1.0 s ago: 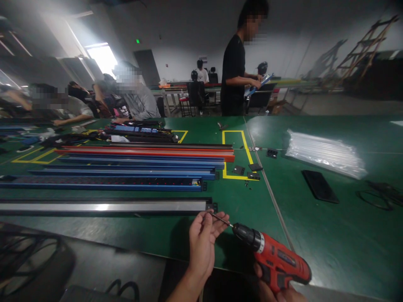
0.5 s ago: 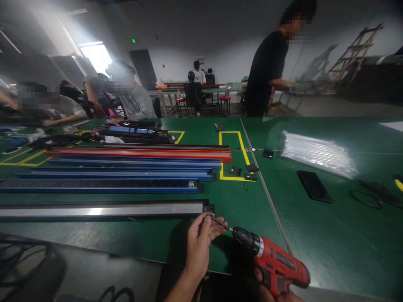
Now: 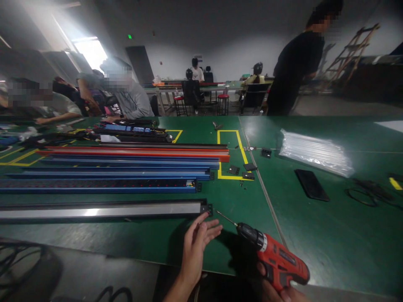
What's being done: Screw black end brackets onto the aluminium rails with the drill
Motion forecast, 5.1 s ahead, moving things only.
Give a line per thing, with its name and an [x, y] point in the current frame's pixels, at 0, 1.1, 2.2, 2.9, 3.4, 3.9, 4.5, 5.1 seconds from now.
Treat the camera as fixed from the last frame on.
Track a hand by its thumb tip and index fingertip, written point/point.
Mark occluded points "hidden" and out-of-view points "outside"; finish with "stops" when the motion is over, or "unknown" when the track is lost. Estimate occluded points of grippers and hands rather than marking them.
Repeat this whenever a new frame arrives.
red and black cordless drill: [278, 258] [279, 241] [272, 239] [270, 235] [268, 233] [267, 228] [265, 224] [263, 224]
left hand: [204, 221]/[208, 213] [205, 218]/[206, 199] [205, 219]/[206, 201] [205, 219]/[212, 202] stops
right hand: [284, 294]/[263, 278] [280, 266]/[269, 255] [275, 265]/[264, 253] [272, 260]/[260, 249] [269, 256]/[256, 245] [267, 248]/[259, 243] [267, 242]/[258, 239] [268, 237]/[259, 237]

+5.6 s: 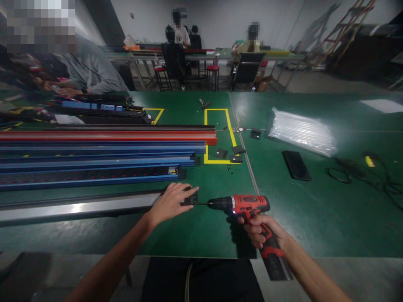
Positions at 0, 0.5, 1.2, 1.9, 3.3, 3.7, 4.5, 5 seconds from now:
right hand: [252, 224]/[244, 222] [252, 220]/[244, 220] [244, 215]/[248, 220] [239, 218]/[248, 220] [241, 217]/[249, 220] [241, 216]/[249, 220] [238, 213]/[247, 220] [240, 213]/[248, 220]

